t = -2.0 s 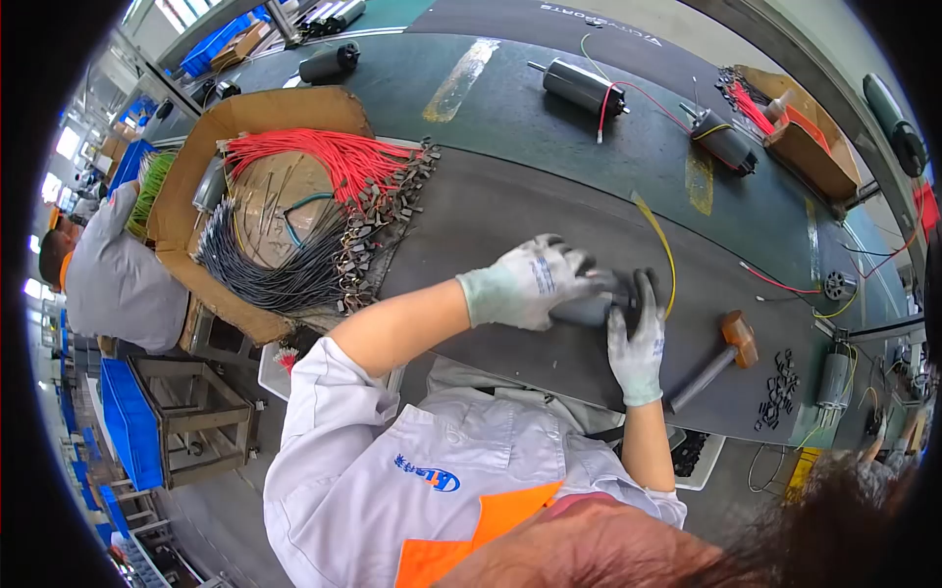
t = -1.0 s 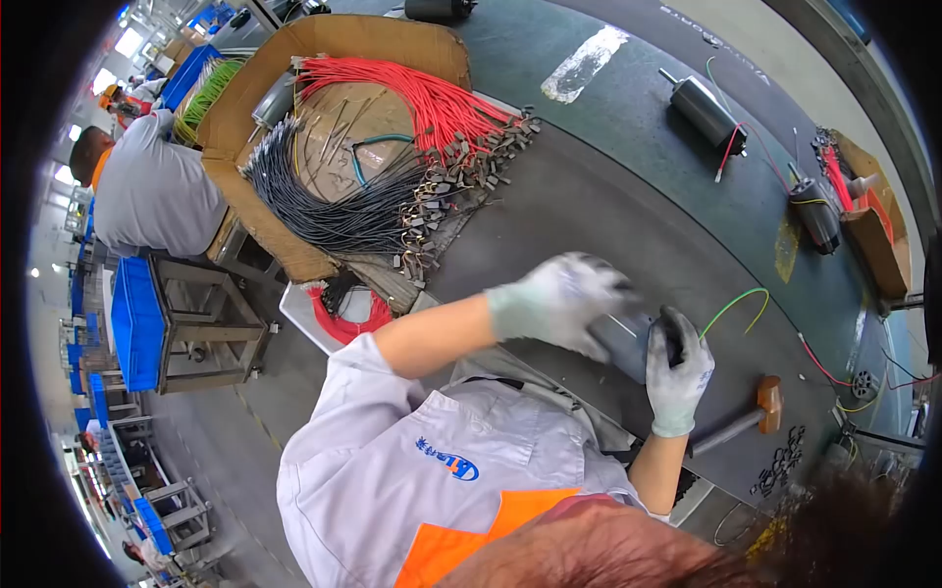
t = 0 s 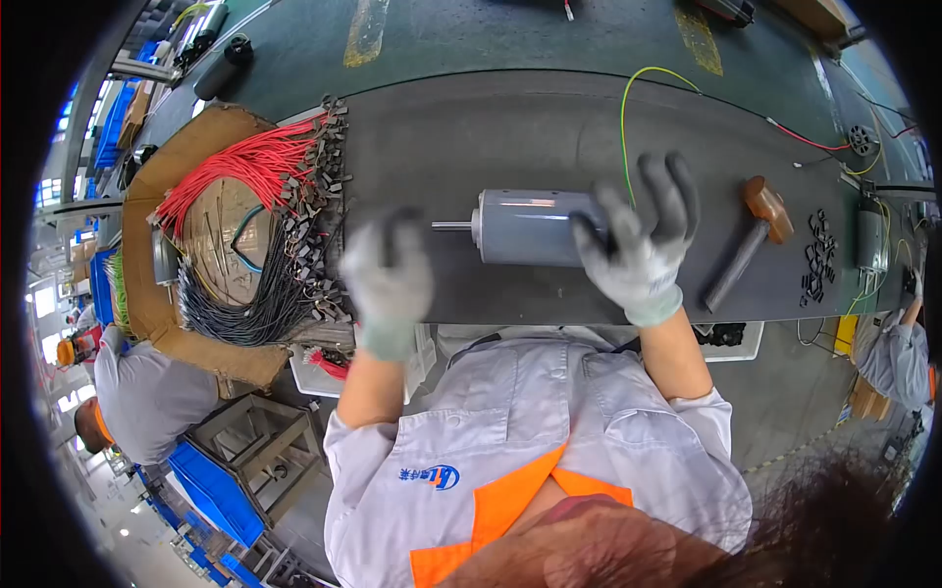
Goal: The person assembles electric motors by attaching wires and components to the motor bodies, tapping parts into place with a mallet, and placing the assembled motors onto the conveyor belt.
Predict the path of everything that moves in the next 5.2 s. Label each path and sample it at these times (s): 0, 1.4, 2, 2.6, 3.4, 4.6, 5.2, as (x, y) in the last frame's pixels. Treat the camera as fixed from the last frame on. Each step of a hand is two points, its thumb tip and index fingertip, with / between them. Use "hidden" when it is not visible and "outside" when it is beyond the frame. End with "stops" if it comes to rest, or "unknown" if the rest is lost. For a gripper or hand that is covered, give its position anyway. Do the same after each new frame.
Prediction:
gray cylindrical motor with yellow-green wire: (542, 228) (560, 202) (557, 205) (566, 217) (570, 220) (554, 224) (561, 228)
black lead wire with carbon brush: hidden (464, 166) (474, 157) (491, 157) (494, 155) (470, 161) (468, 187)
left hand: (410, 221)/(407, 211) (600, 244)/(592, 226) (596, 241)/(595, 226) (629, 247)/(633, 235) (607, 237)/(611, 223) (615, 235)/(600, 190) (593, 256)/(592, 233)
right hand: (594, 203)/(614, 165) (621, 250)/(618, 225) (631, 252)/(623, 227) (638, 250)/(658, 218) (814, 217)/(821, 207) (642, 242)/(642, 225) (633, 242)/(640, 222)

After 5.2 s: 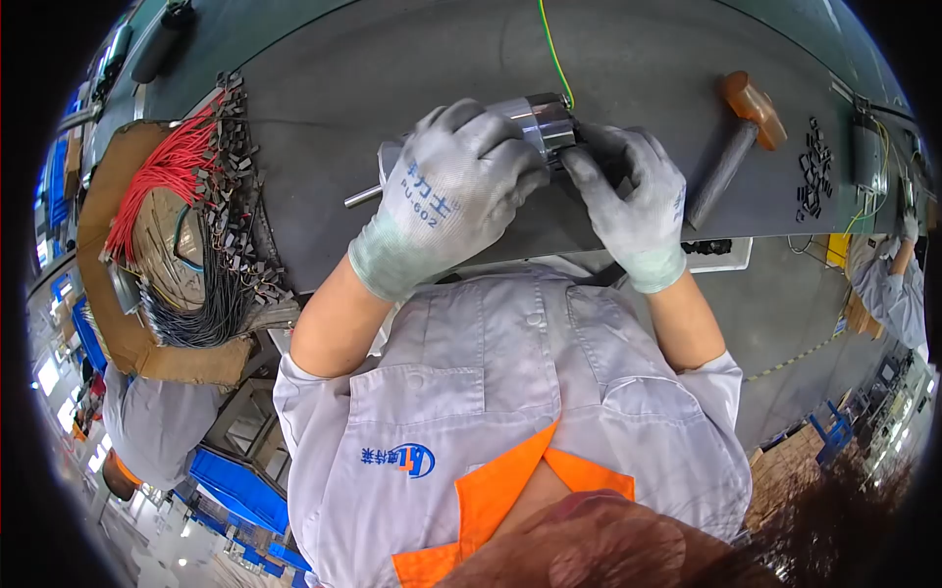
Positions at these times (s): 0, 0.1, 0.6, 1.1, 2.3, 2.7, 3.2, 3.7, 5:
gray cylindrical motor with yellow-green wire: (483, 150) (481, 149) (487, 144) (482, 131) (519, 209) (468, 170) (467, 171) (466, 173) (467, 188)
brown-headed mallet: (743, 135) (743, 135) (743, 135) (705, 161) (676, 104) stops
black lead wire with carbon brush: (375, 123) (371, 122) (368, 119) (357, 113) (413, 289) stops
left hand: (530, 179)/(523, 151) (530, 193)/(529, 168) (529, 165)/(522, 148) (518, 130)/(513, 113) (188, 146)/(184, 134) (188, 132)/(179, 121) (166, 185)/(165, 175) (188, 189)/(187, 176) (440, 173)/(435, 158)
right hand: (583, 155)/(589, 129) (579, 156)/(583, 127) (710, 141)/(731, 117) (665, 212)/(669, 186) (550, 244)/(569, 149) (513, 208)/(525, 134) (518, 220)/(524, 132) (512, 215)/(523, 126) (529, 154)/(500, 120)

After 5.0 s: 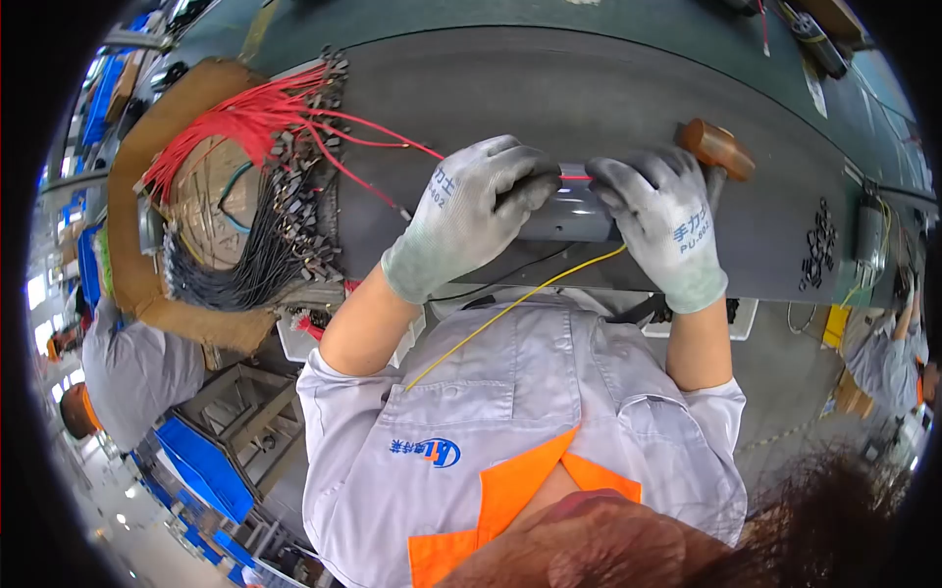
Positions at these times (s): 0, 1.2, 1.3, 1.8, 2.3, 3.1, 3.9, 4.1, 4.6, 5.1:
gray cylindrical motor with yellow-green wire: (567, 209) (584, 217) (579, 217) (584, 220) (639, 220) (612, 227) (598, 234) (595, 235) (604, 235) (602, 222)
brown-headed mallet: (714, 173) (714, 173) (714, 173) (714, 173) (714, 173) (714, 173) (714, 173) (714, 173) (714, 173) (716, 203)
red lead wire with carbon brush: (430, 151) (469, 147) (469, 151) (467, 153) (475, 158) (462, 126) (454, 147) (459, 152) (464, 160) (462, 139)
left hand: (549, 192)/(546, 179) (601, 240)/(609, 221) (599, 241)/(608, 224) (601, 246)/(609, 227) (632, 227)/(637, 216) (623, 220)/(608, 199) (624, 259)/(612, 199) (620, 260)/(615, 199) (584, 262)/(594, 247) (596, 227)/(596, 219)
right hand: (612, 195)/(601, 163) (634, 245)/(627, 209) (633, 246)/(633, 218) (627, 249)/(628, 225) (653, 238)/(661, 210) (820, 186)/(822, 177) (633, 264)/(635, 247) (636, 261)/(634, 246) (627, 261)/(636, 245) (698, 250)/(712, 226)

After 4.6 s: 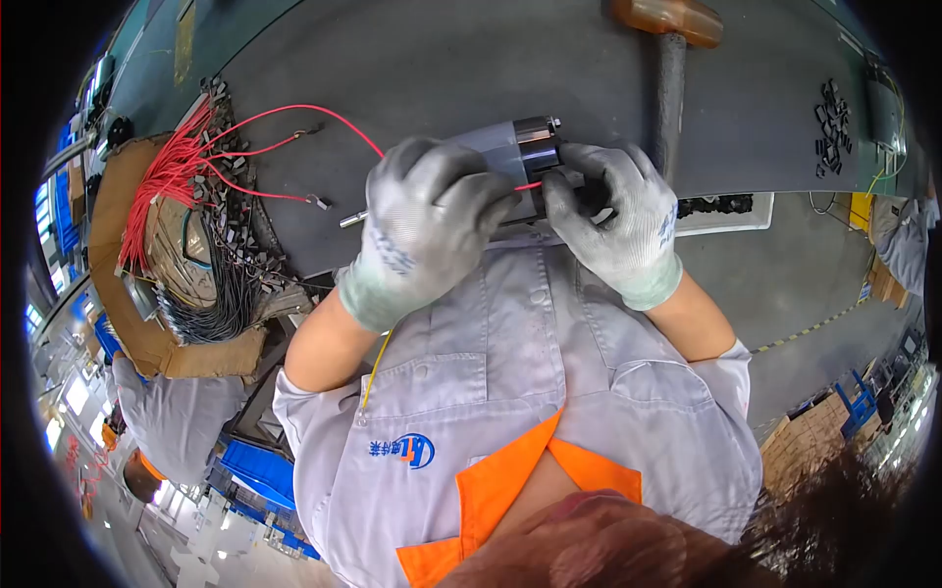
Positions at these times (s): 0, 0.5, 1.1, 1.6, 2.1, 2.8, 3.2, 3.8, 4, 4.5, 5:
gray cylindrical motor with yellow-green wire: (478, 176) (473, 159) (487, 137) outside hidden hidden hidden hidden hidden hidden hidden
gray cylindrical motor with yellow-green wire: hidden hidden hidden hidden hidden hidden hidden outside outside (862, 88) (878, 102)
brown-headed mallet: (671, 54) (683, 81) (644, 87) (718, 59) stops
black lead wire with carbon brush: hidden hidden (454, 261) (363, 141) hidden hidden hidden hidden hidden hidden hidden
red lead wire with carbon brush: (353, 126) (346, 105) (304, 69) (290, 67) outside stops
left hand: (502, 202)/(503, 182) (496, 158)/(489, 149) (467, 76)/(466, 56) (524, 37)/outside outside outside outside outside outside outside (425, 106)/(487, 19)
right hand: (560, 185)/(566, 162) (670, 146)/(685, 111) (661, 172)/(663, 141) (748, 151)/(770, 131) (852, 133)/(868, 148) unknown

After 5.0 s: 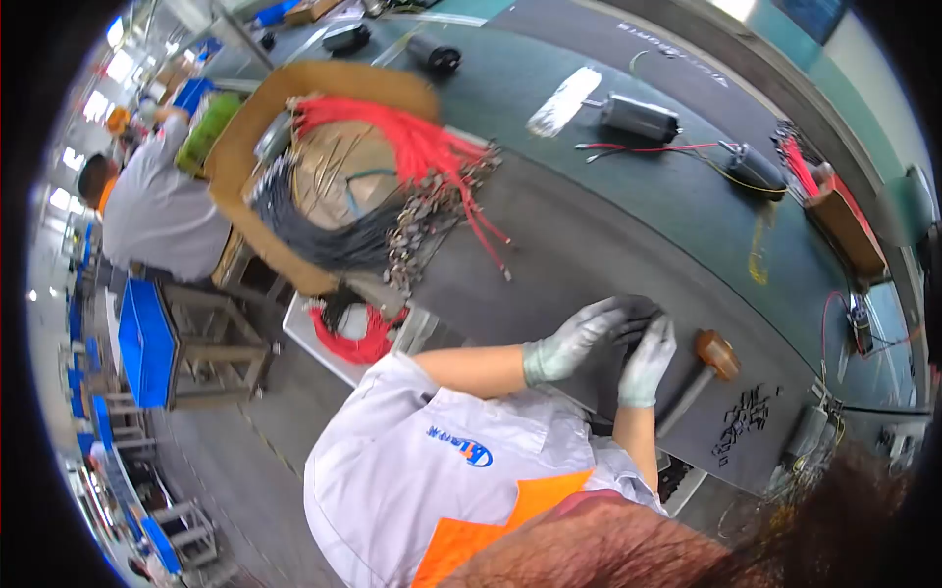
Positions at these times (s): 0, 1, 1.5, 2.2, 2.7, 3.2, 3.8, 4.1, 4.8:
gray cylindrical motor with yellow-green wire: (640, 118) (640, 118) (655, 121) (660, 166) (664, 181) (666, 189) (659, 220) (670, 235) (599, 264)
smartphone in light blue case: hidden hidden hidden hidden (444, 369) (428, 370) (418, 335) (435, 321) (463, 309)
gray work glove: (586, 335) (677, 343) stops
left hand: (616, 315)/(646, 304) (459, 362)/(460, 366) (468, 348)/(469, 343) (472, 334)/(469, 325) (443, 382)/(436, 362) (434, 394)/(423, 353) (374, 333)/(442, 310) (375, 307)/(457, 293) (400, 282)/(490, 275)
right hand: (652, 309)/(637, 305) (721, 211)/(731, 204) (672, 145)/(691, 119) (670, 204)/(680, 154) (673, 223)/(680, 169) (678, 230)/(691, 179) (682, 251)/(704, 214) (703, 233)/(721, 212) (624, 280)/(650, 246)

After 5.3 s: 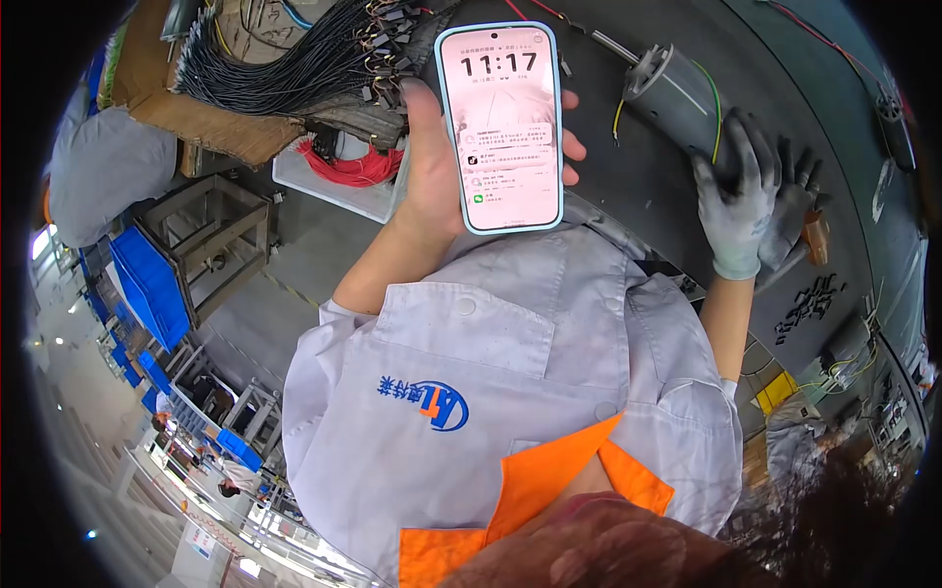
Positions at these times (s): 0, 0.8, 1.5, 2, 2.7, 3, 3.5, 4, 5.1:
gray cylindrical motor with yellow-green wire: (681, 103) (682, 103) (671, 97) (641, 81) (645, 81) (651, 84) (657, 83) (660, 82) (671, 77)
smartphone in light blue case: (500, 128) (523, 147) (408, 193) (460, 169) (463, 161) hidden hidden hidden hidden
left hand: (373, 87)/(545, 68) (397, 83)/(562, 70) (424, 224)/(406, 161) (452, 194)/(472, 153) (465, 182)/(447, 144) (480, 162)/(457, 128) (484, 176)/(449, 135) (485, 178)/(451, 130) (497, 151)/(494, 124)
right hand: (694, 156)/(728, 116) (684, 148)/(730, 109) (676, 135)/(724, 92) (651, 123)/(699, 75) (647, 132)/(697, 81) (654, 133)/(704, 80) (661, 131)/(712, 80) (660, 126)/(712, 75) (654, 108)/(690, 34)

